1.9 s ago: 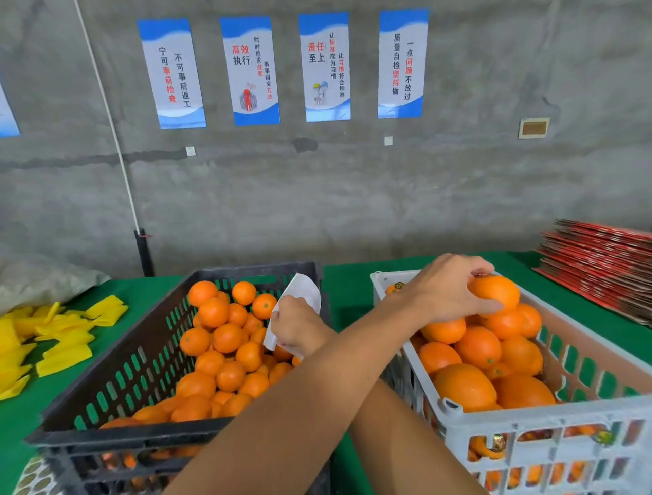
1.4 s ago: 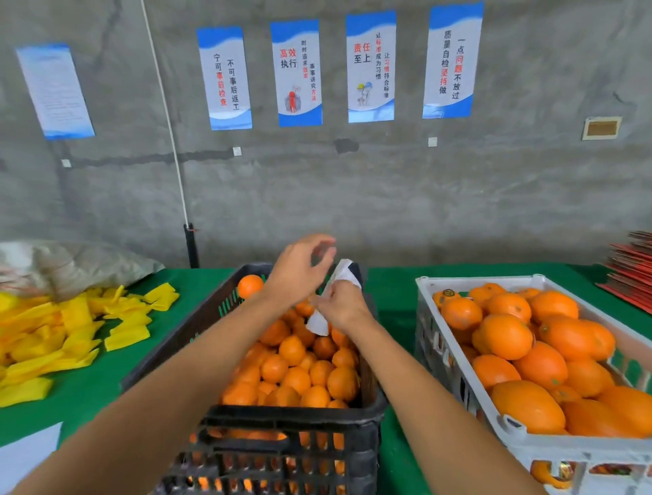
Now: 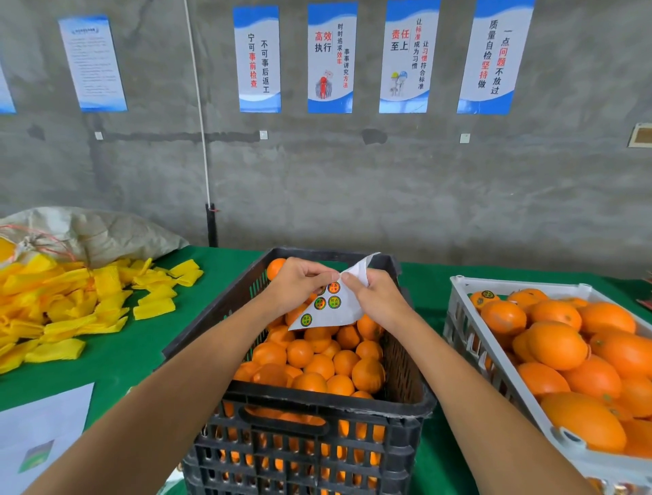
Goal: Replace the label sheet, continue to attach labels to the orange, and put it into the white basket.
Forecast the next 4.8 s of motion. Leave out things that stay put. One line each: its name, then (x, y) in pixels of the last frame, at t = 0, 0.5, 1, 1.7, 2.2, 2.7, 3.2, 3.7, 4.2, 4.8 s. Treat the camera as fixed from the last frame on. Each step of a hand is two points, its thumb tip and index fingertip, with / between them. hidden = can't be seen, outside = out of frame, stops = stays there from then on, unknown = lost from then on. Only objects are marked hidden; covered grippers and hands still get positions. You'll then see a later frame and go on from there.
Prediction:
white label sheet: (334, 300) (344, 316) (343, 318) (350, 321) (349, 316) (347, 311) (354, 292) (346, 303) (346, 308) (345, 310)
orange: (269, 355) (269, 355) (272, 358) (300, 319) (560, 297) outside stops
left hand: (332, 275)/(338, 277) (273, 352)/(268, 341) (288, 372)/(275, 352) (319, 329)/(302, 307) (578, 318)/(538, 289) (382, 244)/(387, 244) (351, 286)/(354, 274) (319, 284)/(321, 292) (272, 330)/(270, 325) (280, 368)/(270, 340)
right hand: (346, 273)/(341, 277) (346, 290)/(350, 295) (344, 291)/(348, 296) (349, 294)/(354, 300) unknown

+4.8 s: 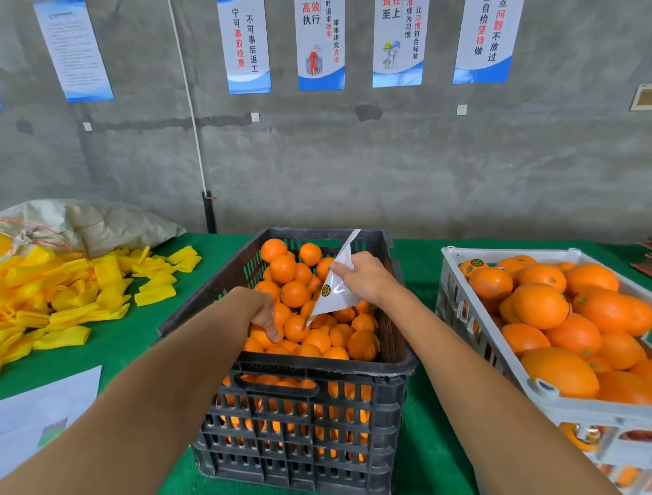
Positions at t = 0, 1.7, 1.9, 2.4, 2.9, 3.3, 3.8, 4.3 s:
white label sheet: (336, 284) (346, 290) (338, 272) (348, 271) (356, 265) (355, 265) (351, 255) (348, 254)
orange: (265, 333) (597, 354) stops
left hand: (277, 342)/(267, 317) (355, 223)/(360, 223) (312, 247)/(317, 247) (345, 270)/(346, 257) (337, 262)/(342, 258) (336, 257)/(341, 257) (329, 251)/(334, 249) (328, 250)/(333, 251)
right hand: (331, 261)/(339, 272) (340, 268)/(351, 269) (342, 256)/(352, 262) (362, 242)/(362, 242) (360, 235)/(362, 234) (360, 234)/(357, 243) (341, 245)/(353, 225) (341, 246)/(348, 225)

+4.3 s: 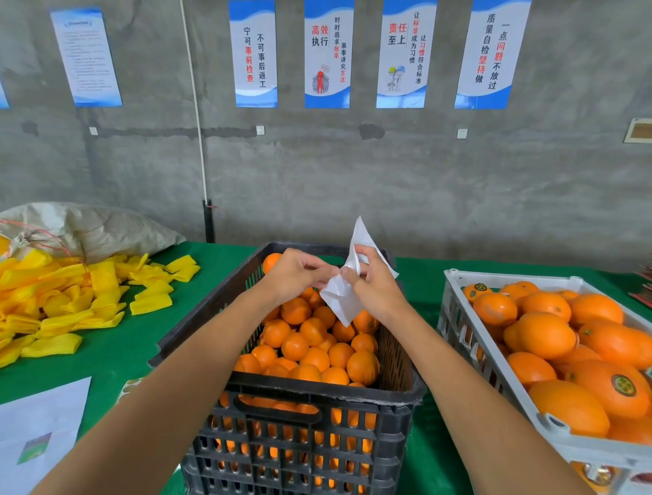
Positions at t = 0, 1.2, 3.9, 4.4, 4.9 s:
white label sheet: (352, 274) (341, 266) hidden hidden (343, 282)
orange: hidden hidden (580, 307) (615, 343) outside
left hand: (334, 269)/(338, 270) (266, 306)/(261, 313) (588, 300)/(586, 274) (613, 349)/(647, 335) (331, 253)/(338, 244)

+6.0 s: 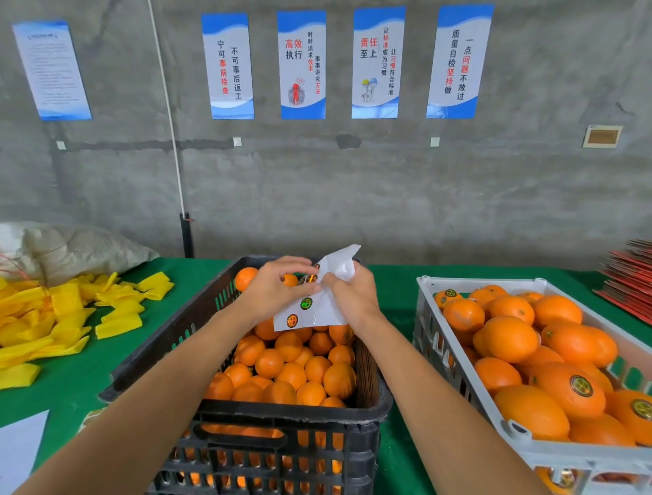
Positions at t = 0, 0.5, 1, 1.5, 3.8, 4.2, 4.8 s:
white label sheet: (318, 296) (316, 299) (312, 300) (306, 307) hidden (318, 307) (318, 296)
left hand: (318, 284)/(319, 269) (306, 278)/(313, 281) (304, 286)/(310, 290) (279, 287)/(283, 288) (509, 292)/(506, 270) (314, 274)/(323, 268) (309, 286)/(311, 285)
right hand: (326, 279)/(329, 268) (325, 272)/(328, 268) (322, 275)/(324, 275) (311, 281)/(318, 281) unknown

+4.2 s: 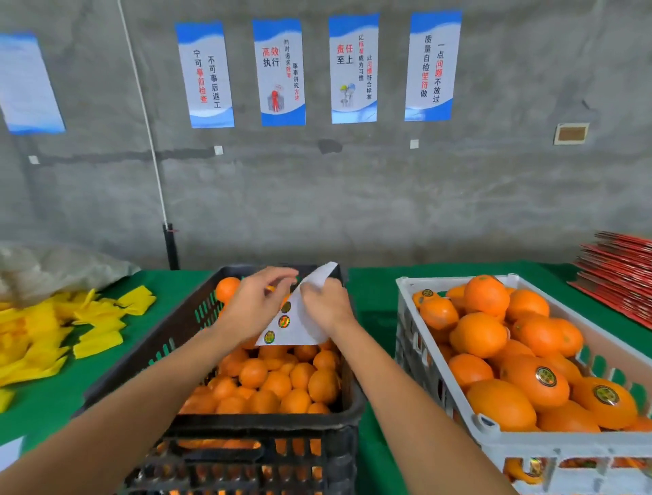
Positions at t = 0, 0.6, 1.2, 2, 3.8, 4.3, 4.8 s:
white label sheet: (296, 313) (296, 302) (296, 306) (296, 309) hidden hidden (282, 292)
orange: (228, 290) (228, 290) (228, 290) (227, 288) (444, 279) (446, 285) (446, 285)
left hand: (290, 281)/(299, 275) (286, 293)/(289, 292) (283, 295)/(289, 296) (233, 287)/(228, 296) (447, 279)/(442, 266) (384, 260)/(390, 266) (274, 266)/(281, 280)
right hand: (310, 286)/(312, 295) (309, 274)/(310, 280) (298, 282)/(297, 291) (295, 288)/(295, 301) unknown

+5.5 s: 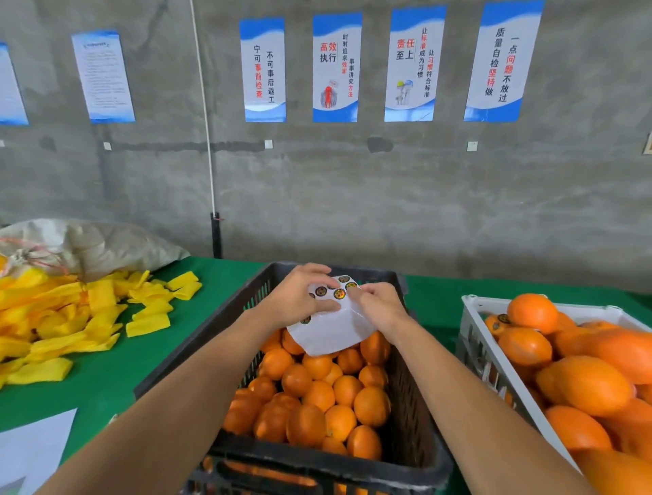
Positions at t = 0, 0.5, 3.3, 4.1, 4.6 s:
white label sheet: (331, 318) (328, 324) (389, 305) (327, 341) (332, 353)
left hand: (338, 305)/(340, 284) (338, 288)/(344, 294) (420, 266)/(442, 255) (346, 303)/(350, 298) (339, 299)/(342, 301)
right hand: (349, 289)/(346, 305) (346, 285)/(339, 300) (437, 294)/(429, 308) (351, 298)/(344, 312) (347, 301)/(343, 315)

